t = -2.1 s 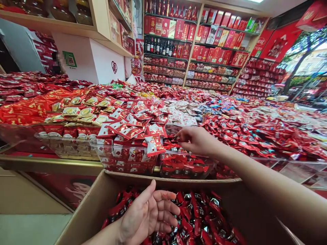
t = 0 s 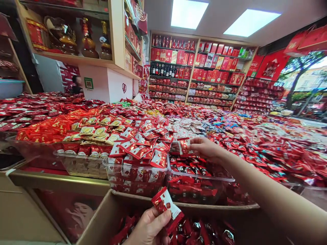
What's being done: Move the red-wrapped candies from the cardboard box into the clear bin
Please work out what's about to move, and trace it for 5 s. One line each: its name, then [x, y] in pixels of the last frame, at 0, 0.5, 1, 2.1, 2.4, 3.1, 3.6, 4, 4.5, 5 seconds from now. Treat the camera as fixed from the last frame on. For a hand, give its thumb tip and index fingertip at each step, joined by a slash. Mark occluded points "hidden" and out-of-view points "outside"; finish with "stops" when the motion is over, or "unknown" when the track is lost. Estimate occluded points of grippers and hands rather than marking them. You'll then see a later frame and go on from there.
red and white snack packet: [168, 208] [158, 212] [155, 211] [152, 216] [153, 217] [154, 219] [162, 233] [169, 223] [168, 210] [174, 204]
red and white snack packet: [181, 146] [177, 199] [170, 205] [172, 159] [165, 145] [160, 145] hidden hidden hidden hidden
left hand: [172, 211]/[173, 215] [164, 222]/[171, 208] [174, 220]/[175, 205] [158, 206]/[168, 200] [160, 211]/[168, 202] [153, 199]/[171, 204] [160, 204]/[182, 216] [170, 213]/[182, 217] [170, 214]/[178, 214] [151, 196]/[166, 231]
right hand: [187, 147]/[190, 146] [190, 197]/[183, 196] [181, 212]/[181, 201] [179, 160]/[183, 159] [168, 145]/[172, 144] [167, 146]/[170, 150] [169, 214]/[170, 221] [175, 204]/[177, 214] [184, 216]/[176, 198] [194, 213]/[182, 204]

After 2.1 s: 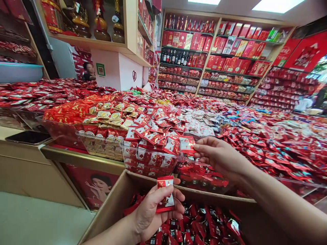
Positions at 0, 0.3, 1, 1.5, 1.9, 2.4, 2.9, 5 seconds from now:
red and white snack packet: [165, 194] [165, 195] [166, 197] [175, 209] [181, 201] [180, 190] [189, 186] hidden
red and white snack packet: [186, 145] [177, 132] [173, 132] hidden hidden hidden hidden hidden
left hand: [171, 186]/[180, 183] [172, 191]/[180, 184] [165, 180]/[182, 186] [173, 185]/[194, 197] [182, 194]/[193, 198] [182, 194]/[189, 196] [164, 176]/[178, 208] [167, 239]/[168, 236]
right hand: [194, 147]/[198, 147] [181, 132]/[184, 132] [180, 133]/[183, 137] [181, 194]/[181, 200] [187, 187]/[188, 195] [196, 197]/[188, 181] [208, 195]/[198, 186] unknown

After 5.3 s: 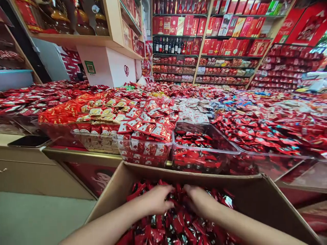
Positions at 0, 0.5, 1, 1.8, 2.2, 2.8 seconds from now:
red and black wrapped candy: hidden [180, 189] [184, 187] [175, 188] [181, 181] [178, 175]
left hand: [173, 206]/[176, 193] [182, 197]/[185, 195] [168, 194]/[173, 196] [182, 190]/[179, 203] [184, 193]/[181, 198] [181, 186]/[179, 196]
right hand: [192, 201]/[185, 196] [186, 195]/[184, 191] [189, 191]/[185, 189] [184, 210]/[181, 194] [188, 193]/[184, 180] [189, 185]/[190, 178]

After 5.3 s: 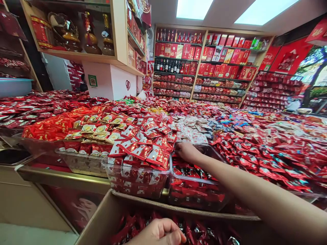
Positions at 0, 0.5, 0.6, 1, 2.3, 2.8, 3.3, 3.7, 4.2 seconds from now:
red and black wrapped candy: hidden [177, 243] [182, 231] [186, 223] hidden hidden hidden hidden hidden
right hand: [177, 151]/[177, 152] [182, 144]/[182, 145] [187, 148]/[185, 149] [191, 231]/[189, 228] [208, 150]/[206, 151] [203, 152]/[201, 155] [208, 151]/[207, 154] [202, 244]/[195, 226] outside/[187, 236]

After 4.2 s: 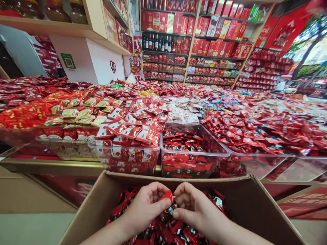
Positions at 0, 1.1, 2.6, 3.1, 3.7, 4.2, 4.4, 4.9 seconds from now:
red and black wrapped candy: hidden hidden hidden [179, 194] [187, 210] hidden hidden hidden
handful of red and black wrapped candies: hidden hidden [173, 224] [179, 223] [174, 224] [173, 218] stops
left hand: [173, 198]/[171, 194] [174, 212]/[172, 207] outside/[182, 222] [182, 218]/[186, 197] [184, 224]/[184, 225] [180, 217]/[181, 217] [179, 218]/[180, 216] [177, 219]/[179, 217]
right hand: [175, 212]/[175, 198] [180, 144]/[180, 143] [186, 240]/[177, 224] [185, 208]/[184, 203] [190, 219]/[186, 214] [213, 147]/[209, 148] [207, 151]/[206, 151] [202, 164]/[208, 160]

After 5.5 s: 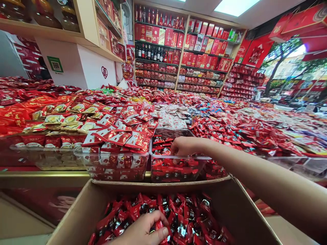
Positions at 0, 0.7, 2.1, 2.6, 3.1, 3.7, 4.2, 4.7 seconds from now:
handful of red and black wrapped candies: [160, 228] [160, 230] [158, 230] [157, 225] [155, 219] [159, 207] [149, 222] [148, 221]
red and black wrapped candy: hidden hidden hidden hidden hidden [171, 189] [158, 191] [159, 196]
right hand: [177, 161]/[175, 158] [169, 168]/[167, 165] [171, 153]/[172, 153] unknown

